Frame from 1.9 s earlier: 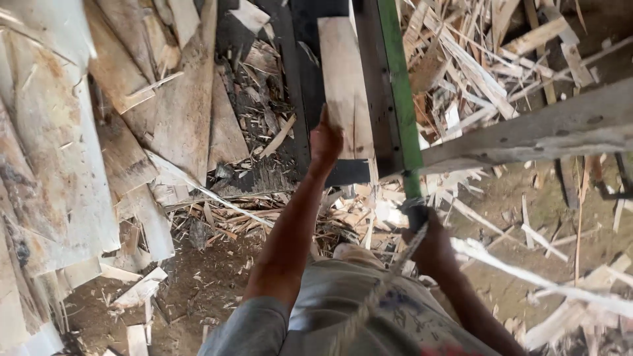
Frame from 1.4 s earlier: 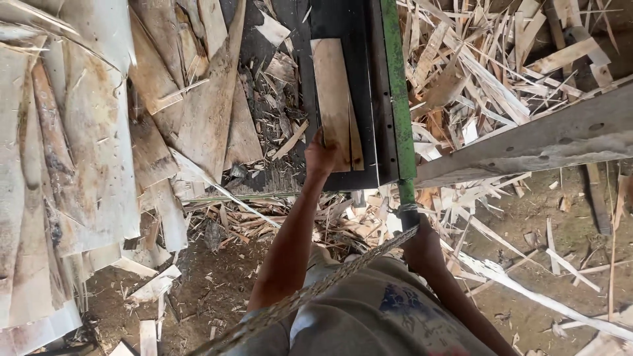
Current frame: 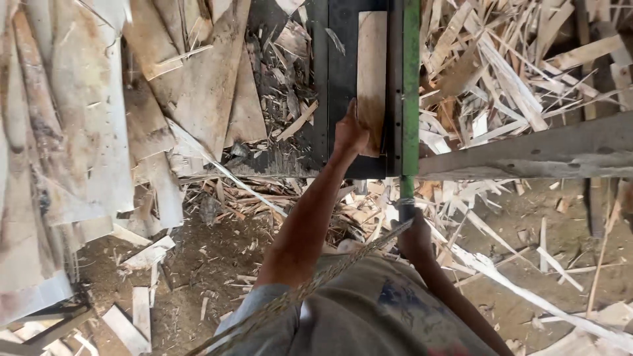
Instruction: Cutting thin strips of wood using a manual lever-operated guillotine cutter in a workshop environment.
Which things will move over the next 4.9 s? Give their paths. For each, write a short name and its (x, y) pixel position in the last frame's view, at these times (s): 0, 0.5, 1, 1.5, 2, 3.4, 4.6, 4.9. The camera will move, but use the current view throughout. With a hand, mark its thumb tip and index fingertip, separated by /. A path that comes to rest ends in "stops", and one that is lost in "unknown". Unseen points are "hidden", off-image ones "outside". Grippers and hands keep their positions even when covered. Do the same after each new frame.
green cutter blade lever: (409, 79) (417, 32) (416, 40) (415, 48) (414, 56) stops
short rectangular wood strip: (371, 81) (327, 110) outside hidden hidden hidden hidden hidden
tapered brown veneer piece: (206, 99) (206, 99) (206, 99) (206, 99) (206, 99) (309, 147) (343, 163) (343, 158)
thin white wood sliver: (223, 170) (223, 170) (223, 170) (223, 170) (200, 164) hidden hidden hidden
left hand: (357, 125)/(348, 97) (324, 157)/(325, 141) (76, 148)/(17, 123) (18, 237)/outside outside (295, 211)/(299, 202) (253, 168)/(227, 150) (294, 206)/(303, 197)
right hand: (391, 219)/(400, 206) (417, 205)/(418, 198) (380, 215)/(375, 198) (282, 237)/(284, 234) (240, 189)/(249, 181) (330, 243)/(339, 228) (347, 223)/(349, 218) (333, 211)/(331, 205)

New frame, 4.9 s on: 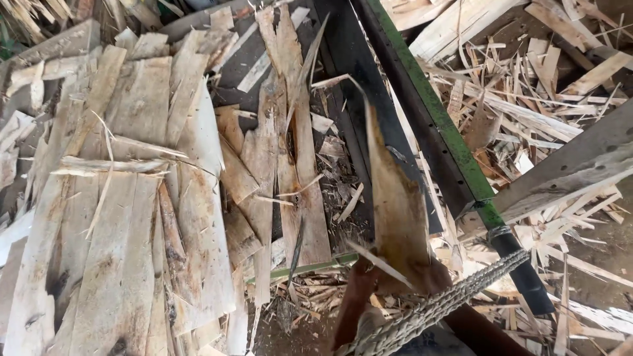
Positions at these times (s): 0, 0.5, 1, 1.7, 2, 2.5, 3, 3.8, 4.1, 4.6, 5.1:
green cutter blade lever: (431, 109) (431, 109) (422, 111) (426, 115) (421, 122) (432, 118) (437, 115) (429, 119) (428, 114) (413, 104) (412, 109)
tapered brown veneer piece: (399, 208) (372, 191) (364, 175) (361, 208) (357, 205) (316, 216) (370, 189) (405, 183) (333, 196) (337, 130) (373, 140)
thin bent wood splinter: (336, 80) (343, 69) (338, 65) (338, 65) (338, 65) (338, 65) (338, 65) (338, 65) (338, 65) (335, 83) (213, 117)
left hand: (370, 258)/(375, 250) (346, 227)/(346, 227) (331, 200)/(330, 187) (320, 232)/(324, 220) (318, 222)/(320, 209) (274, 238)/(277, 227) (337, 233)/(340, 220) (401, 225)/(394, 223) (343, 240)/(333, 231) (329, 156)/(331, 155) (361, 180)/(359, 181)
right hand: (407, 257)/(403, 254) (503, 243)/(479, 239) (485, 269)/(488, 248) (485, 261)/(499, 249) (480, 269)/(484, 251) (487, 266)/(495, 259) (486, 251)/(497, 236) (479, 251)/(489, 236) (480, 256)/(492, 239) (492, 270)/(499, 249) (494, 273)/(496, 253)

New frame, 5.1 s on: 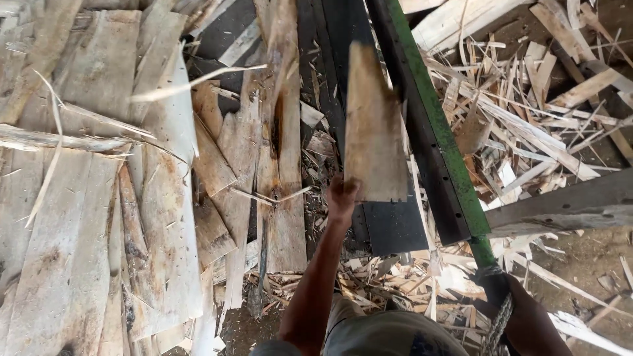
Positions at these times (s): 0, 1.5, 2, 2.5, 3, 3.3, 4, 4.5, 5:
green cutter blade lever: (427, 114) (442, 156) (431, 163) (428, 153) (327, 282) (301, 284) (248, 287) stops
tapered brown veneer piece: (374, 133) (359, 199) (358, 176) (344, 184) (331, 221) (309, 207) hidden hidden hidden
long forked veneer sheet with knot: (283, 129) (283, 129) (283, 129) (283, 129) (283, 129) (283, 129) (283, 129) (236, 183) (232, 180)
dark narrow knife-like strip: (263, 252) (263, 252) (263, 252) (263, 252) (263, 252) (263, 252) (263, 252) (287, 243) (289, 261)
left hand: (357, 180)/(355, 180) (315, 232)/(318, 217) (315, 180)/(310, 168) (307, 198)/(302, 194) (318, 245)/(313, 227) (321, 262)/(312, 240) (223, 278)/(205, 266) (303, 267)/(297, 253) (306, 269)/(306, 253)
right hand: (484, 301)/(488, 279) (470, 294)/(482, 265) (485, 302)/(492, 274) (451, 283)/(463, 266) (496, 242)/(486, 228) (454, 240)/(445, 234) (349, 284)/(353, 274) (328, 248)/(343, 228) (320, 226)/(347, 207)

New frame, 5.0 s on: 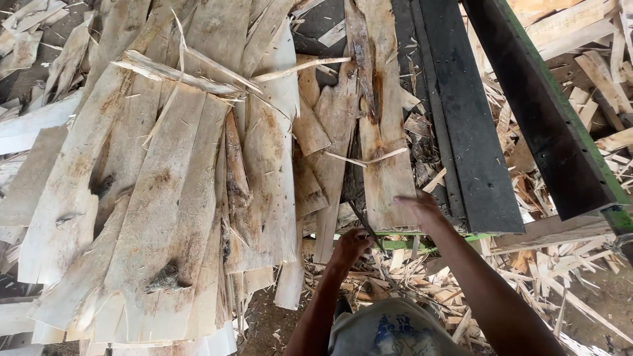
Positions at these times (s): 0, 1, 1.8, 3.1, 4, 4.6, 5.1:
long forked veneer sheet with knot: (382, 109) (401, 134) (446, 110) (400, 152) (350, 192) (382, 218) (345, 213)
long ragged veneer sheet: (336, 129) (342, 169) (345, 162) (330, 144) stops
narrow ragged veneer scrap: hidden hidden hidden hidden (421, 94) (449, 130) (477, 160)
dark narrow knife-like strip: (365, 223) (366, 239) stops
left hand: (371, 240)/(367, 229) (340, 229)/(338, 219) (338, 226)/(341, 220) (365, 211)/(352, 187) (302, 252)/(300, 233) (325, 298)/(320, 298) (303, 286)/(303, 281)
right hand: (393, 199)/(411, 190) (400, 236)/(412, 228) (458, 199)/(463, 197) (396, 224)/(412, 203) (383, 234)/(383, 236) (409, 189)/(411, 185) (436, 201)/(434, 203)

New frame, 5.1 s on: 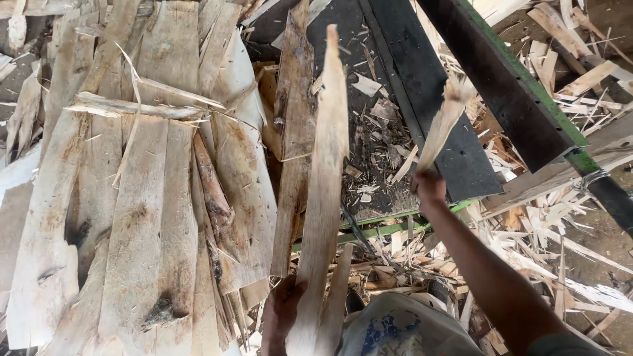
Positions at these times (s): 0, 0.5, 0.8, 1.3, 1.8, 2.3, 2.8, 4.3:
green cutter blade lever: (506, 64) (506, 64) (506, 64) (506, 64) (506, 64) (506, 64) (506, 64) (452, 85)
long forked veneer sheet with knot: (322, 203) (318, 139) (365, 126) (402, 145) (406, 134) (423, 103) (408, 132) (410, 99)
narrow ragged veneer scrap: (443, 124) (506, 206) (515, 243) hidden hidden hidden hidden hidden
left hand: (303, 283)/(303, 278) (305, 184)/(307, 183) (333, 91)/(333, 92) (392, 193)/(388, 187) (428, 249)/(417, 235) (476, 239)/(449, 214) (438, 253)/(426, 241) (443, 197)/(428, 184)
right hand: (414, 173)/(413, 175) (516, 287)/(512, 284) (465, 253)/(466, 238) (463, 233)/(457, 220) (471, 231)/(466, 223) (461, 216)/(450, 224) (458, 225)/(449, 223) (508, 244)/(510, 231)

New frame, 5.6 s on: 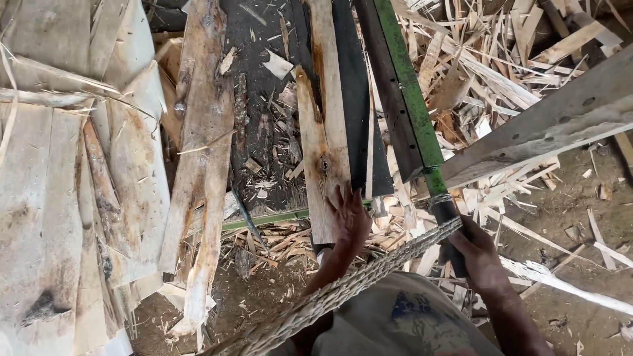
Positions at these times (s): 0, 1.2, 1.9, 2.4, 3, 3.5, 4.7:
green cutter blade lever: (405, 84) (399, 70) (393, 66) (397, 65) (389, 76) (386, 82) (396, 87)
long forked veneer sheet with knot: (326, 119) (322, 89) (341, 116) (362, 109) (363, 109) (351, 98) (343, 96)
left hand: (366, 210)/(358, 188) (342, 197)/(334, 177) (347, 231)/(333, 205) (377, 216)/(361, 191) (374, 213)/(359, 189) (369, 183)/(352, 160) (347, 176)/(342, 159)
right hand: (448, 239)/(445, 225) (426, 276)/(446, 262) (441, 247)/(439, 216) (440, 241)/(444, 217) (421, 247)/(433, 223) (423, 237)/(431, 209) (432, 242)/(441, 221)

